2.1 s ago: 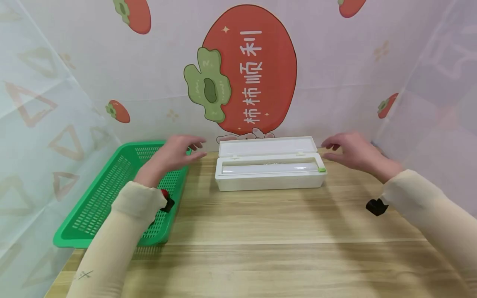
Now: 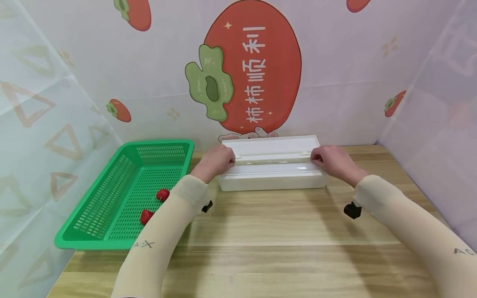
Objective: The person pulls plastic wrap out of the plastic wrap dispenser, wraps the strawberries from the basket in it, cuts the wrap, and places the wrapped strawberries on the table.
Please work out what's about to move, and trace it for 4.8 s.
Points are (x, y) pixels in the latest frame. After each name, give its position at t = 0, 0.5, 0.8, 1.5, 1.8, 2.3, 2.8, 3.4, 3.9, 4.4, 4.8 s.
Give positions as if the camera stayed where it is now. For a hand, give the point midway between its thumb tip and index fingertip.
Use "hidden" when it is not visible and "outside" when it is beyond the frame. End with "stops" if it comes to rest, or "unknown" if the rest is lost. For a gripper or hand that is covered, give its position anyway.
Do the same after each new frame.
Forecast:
left hand: (225, 165) (226, 165) (226, 165) (226, 164) (228, 165) (226, 165) (224, 163) (222, 162) (225, 162) (226, 158) (221, 155)
right hand: (311, 163) (306, 166) (307, 166) (309, 161) (308, 160) (308, 160) (310, 159) (311, 159) (312, 158) (315, 154) (318, 149)

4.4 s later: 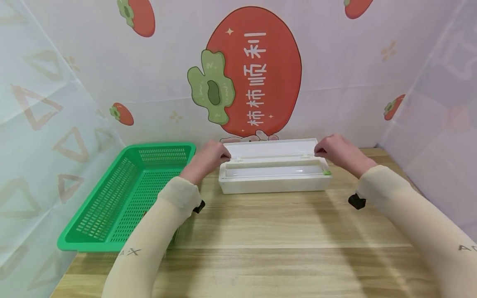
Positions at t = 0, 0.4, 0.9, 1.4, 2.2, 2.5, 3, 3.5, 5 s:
clear plastic wrap sheet: (273, 163) (274, 160) (274, 154) (273, 146) (274, 137) (275, 138) (276, 152) (280, 175) (279, 208)
left hand: (227, 160) (222, 158) (222, 146) (218, 133) (211, 117) (209, 119) (207, 147) (212, 190) (224, 245)
right hand: (315, 157) (318, 152) (320, 140) (325, 127) (334, 110) (340, 111) (348, 139) (355, 181) (336, 232)

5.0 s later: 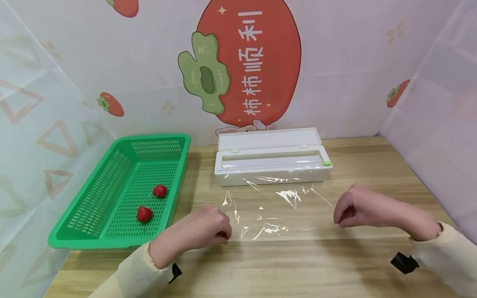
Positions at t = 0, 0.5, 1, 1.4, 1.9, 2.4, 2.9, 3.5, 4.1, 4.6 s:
left hand: (220, 242) (220, 243) (219, 246) (219, 248) (227, 244) (259, 244) (256, 246) (256, 246) (254, 245) (252, 246)
right hand: (337, 227) (329, 237) (329, 238) (327, 239) (327, 241) (327, 239) (293, 246) (291, 250) (322, 246) (330, 246)

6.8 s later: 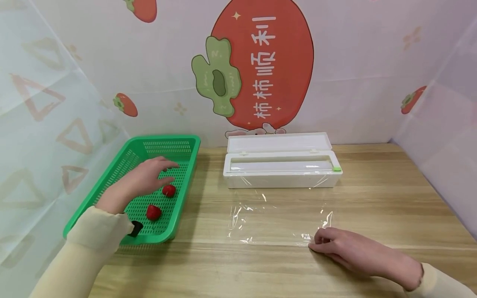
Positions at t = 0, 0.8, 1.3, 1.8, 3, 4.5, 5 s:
red strawberry: (169, 190) (171, 189) (173, 187) (174, 182) (189, 158) (259, 200) (276, 216)
left hand: (172, 175) (175, 191) (172, 195) (173, 189) (191, 159) (259, 204) (275, 220)

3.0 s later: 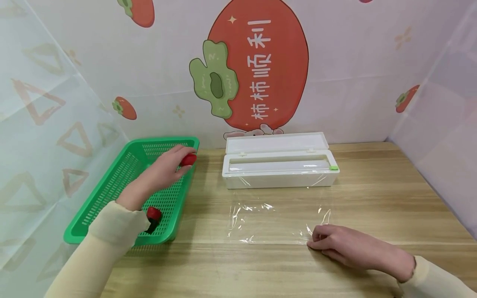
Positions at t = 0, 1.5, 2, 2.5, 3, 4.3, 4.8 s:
red strawberry: (188, 160) (257, 199) (274, 215) (281, 221) (280, 225) (282, 228) (283, 229)
left hand: (190, 161) (257, 204) (273, 219) (280, 227) (280, 231) (283, 233) (284, 234)

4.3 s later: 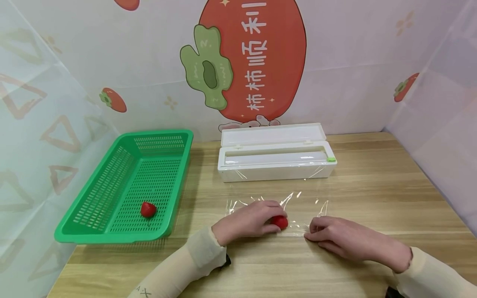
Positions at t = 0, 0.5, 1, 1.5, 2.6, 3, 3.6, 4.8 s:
right hand: (309, 244) (307, 242) (306, 238) (301, 235) (288, 227) (286, 222) (287, 221) (302, 226)

